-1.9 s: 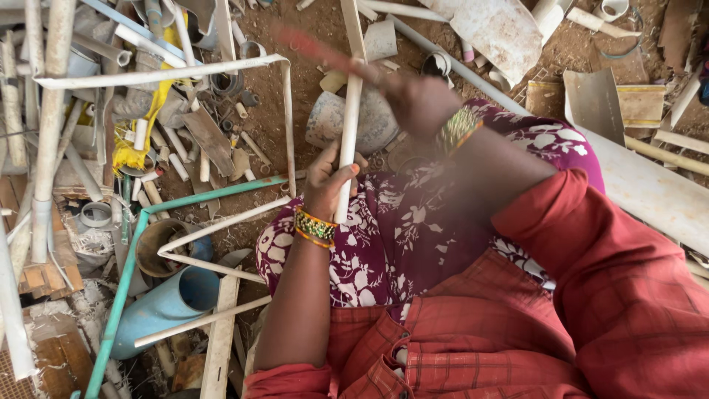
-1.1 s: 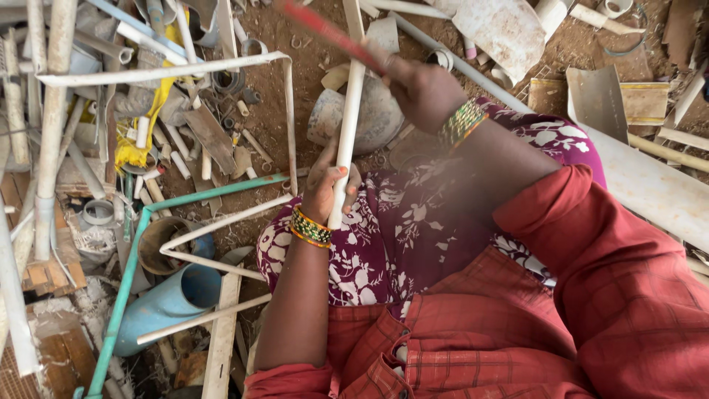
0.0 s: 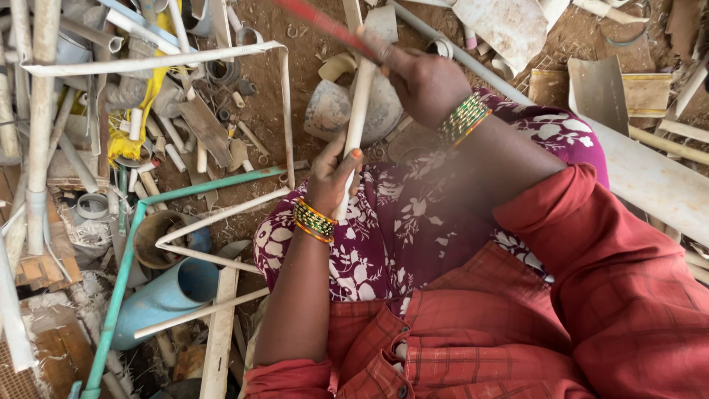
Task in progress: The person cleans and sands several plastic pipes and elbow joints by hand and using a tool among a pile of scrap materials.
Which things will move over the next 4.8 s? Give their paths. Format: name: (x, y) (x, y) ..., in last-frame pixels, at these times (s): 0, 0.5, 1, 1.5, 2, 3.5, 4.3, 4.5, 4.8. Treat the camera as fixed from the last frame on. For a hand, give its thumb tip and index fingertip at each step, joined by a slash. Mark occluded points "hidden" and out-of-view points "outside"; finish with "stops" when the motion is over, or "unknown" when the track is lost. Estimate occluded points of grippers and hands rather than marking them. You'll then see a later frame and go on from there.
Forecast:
red blade tool with handle: (327, 24) (318, 40) (309, 88) (336, 20) (404, 13) (331, 37) outside outside outside
short white pipe: (354, 135) (354, 140) (355, 139) (360, 140) (347, 131) (347, 129) (353, 119) hidden hidden
left hand: (359, 152)/(353, 124) (359, 153)/(355, 126) (359, 153)/(355, 126) (364, 156)/(361, 129) (355, 149)/(349, 132) (357, 159)/(352, 141) (360, 157)/(347, 135) (353, 146)/(338, 111) (365, 145)/(359, 117)
right hand: (392, 77)/(359, 52) (379, 85)/(358, 49) (378, 114)/(353, 100) (388, 78)/(370, 57) (423, 41)/outside (387, 83)/(357, 53) (355, 89)/(364, 27) (436, 3)/outside outside

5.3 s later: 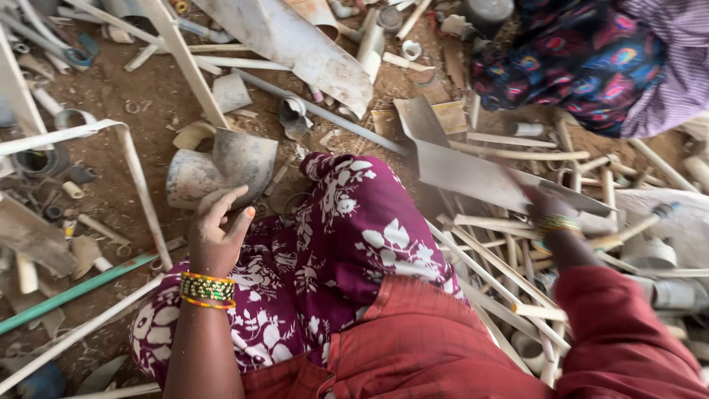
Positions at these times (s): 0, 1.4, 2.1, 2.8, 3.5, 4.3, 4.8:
red blade tool with handle: (516, 183) (291, 140) (280, 125) (239, 86) (237, 95) (233, 106) (277, 82)
broken grey-white pipe fitting: (294, 115) (294, 115) (297, 127) (252, 166) (190, 162) (217, 175) (195, 196)
left hand: (251, 209)/(242, 187) (256, 203)/(252, 192) (250, 195)/(246, 184) (269, 175)/(262, 173) (237, 178)/(228, 172) (255, 178)/(259, 182) (172, 187)/(173, 192)
right hand: (524, 205)/(523, 185) (325, 144)/(311, 139) (314, 127)/(314, 129) (277, 120)/(270, 116) (242, 170)/(243, 108) (270, 162)/(262, 124) (297, 123)/(294, 114)

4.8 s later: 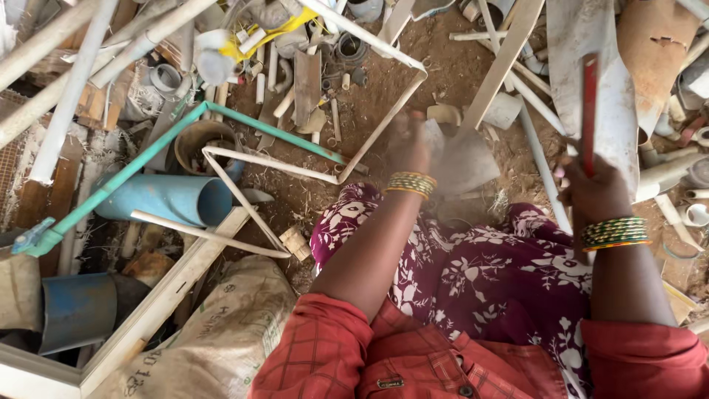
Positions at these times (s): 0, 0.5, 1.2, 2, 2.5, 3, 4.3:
red blade tool with handle: (589, 116) hidden hidden (534, 233) (556, 237) (572, 88) (543, 132)
long grey pipe: (543, 166) (543, 166) (543, 166) (543, 166) (558, 153) (512, 151) (410, 108)
left hand: (417, 116)/(407, 119) (477, 186)/(481, 167) (470, 191)/(470, 176) (474, 192)/(474, 178) (479, 199)/(483, 181) (513, 201)/(526, 165) (456, 89)/(451, 75)
right hand: (566, 160)/(565, 151) (656, 225)/(655, 221) (541, 262)/(538, 250) (534, 260)/(529, 255) (570, 249)/(570, 245) (548, 168)/(542, 145) (513, 155)/(533, 135)

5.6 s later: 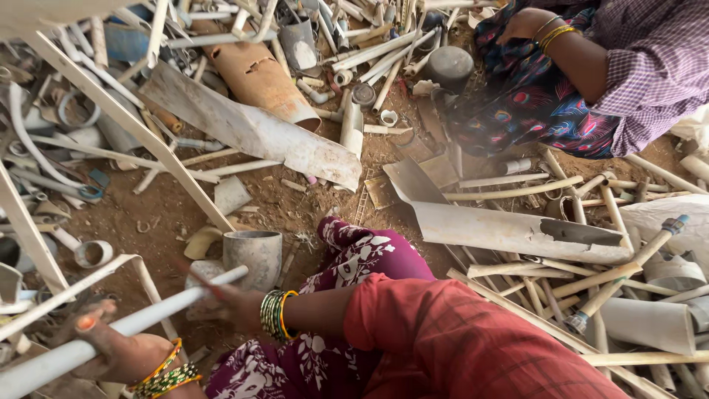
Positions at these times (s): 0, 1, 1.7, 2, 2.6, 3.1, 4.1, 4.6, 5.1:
red blade tool with handle: (202, 279) (150, 316) (186, 289) (202, 277) (126, 293) (93, 303) (207, 273) (183, 294) (86, 281)
long grey pipe: (124, 328) (126, 329) (122, 328) (121, 323) (113, 320) (115, 327) (115, 330) (100, 340) (78, 337)
left hand: (79, 313)/(87, 319) (47, 343)/(42, 345) (46, 335)/(49, 341) (43, 328)/(43, 338) (42, 337)/(29, 345) (35, 337)/(40, 338) (71, 332)/(77, 338) (38, 346)/(40, 346) (51, 334)/(73, 328)
right hand: (213, 327)/(197, 292) (214, 353)/(194, 315) (214, 338)/(196, 300) (216, 330)/(200, 295) (206, 335)/(186, 296) (197, 340)/(176, 299) (206, 320)/(203, 284) (190, 336)/(184, 298) (192, 335)/(188, 303)

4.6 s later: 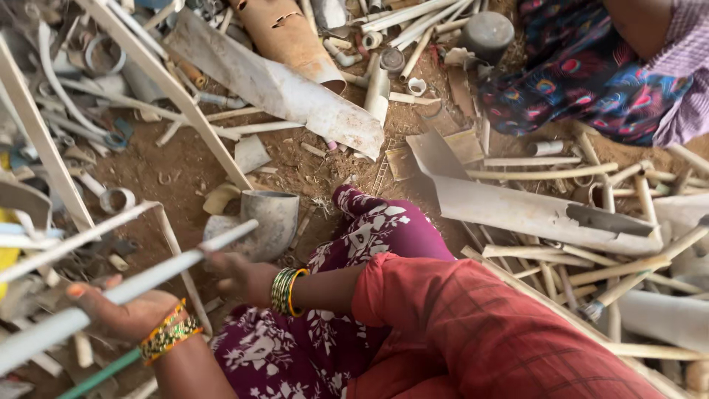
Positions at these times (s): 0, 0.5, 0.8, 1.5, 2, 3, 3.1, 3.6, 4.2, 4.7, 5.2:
red blade tool with handle: (206, 254) (115, 233) (216, 234) (237, 231) (234, 230) (164, 243) (228, 246) (242, 244) (150, 238) (192, 196) (224, 163)
long grey pipe: (127, 290) (105, 286) (99, 300) (97, 296) (47, 282) (56, 294) (54, 310) (55, 312) (43, 293) (33, 292) (70, 268)
left hand: (71, 289)/(73, 290) (84, 280)/(103, 276) (84, 274)/(104, 277) (121, 264)/(111, 271) (119, 262)/(101, 247) (132, 245)/(139, 261) (122, 254)/(131, 265) (129, 256)/(129, 265) (132, 242)/(117, 244) (134, 241)/(131, 241) (155, 238)/(143, 241)
right hand: (212, 295)/(206, 258) (213, 294)/(210, 263) (223, 278)/(223, 251) (240, 266)/(241, 244) (247, 270)/(246, 244) (241, 306)/(238, 276) (252, 297)/(255, 270) (255, 291)/(256, 265) (232, 303)/(231, 270) (277, 260)/(265, 250) (276, 239)/(267, 227)

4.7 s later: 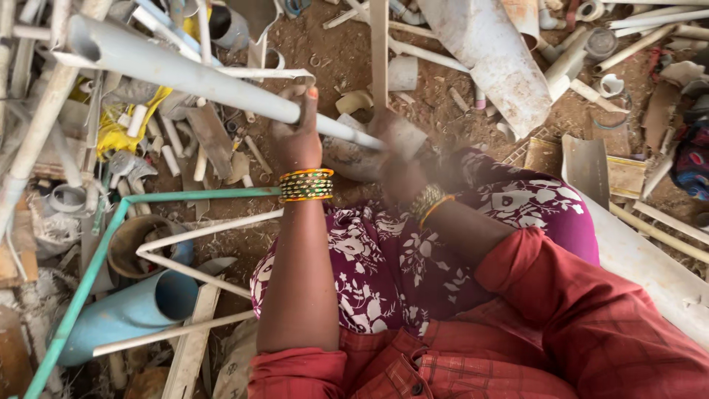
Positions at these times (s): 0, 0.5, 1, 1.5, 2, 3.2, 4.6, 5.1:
red blade tool with handle: (360, 80) (397, 65) (439, 28) (421, 37) (388, 38) (372, 142) (356, 89) (360, 169)
long grey pipe: (227, 91) (256, 87) (289, 114) (295, 98) (321, 95) (351, 106) hidden (341, 114)
left hand: (311, 92)/(305, 92) (326, 100)/(311, 97) (287, 85)/(274, 84) (267, 46)/(244, 44) (271, 22)/(240, 20) outside outside outside
right hand: (385, 181)/(380, 166) (399, 162)/(396, 146) (406, 102)/(412, 91) (396, 92)/(406, 85) (373, 100)/(382, 92) (350, 175)/(365, 129) (344, 204)/(358, 165) (337, 210)/(345, 180)

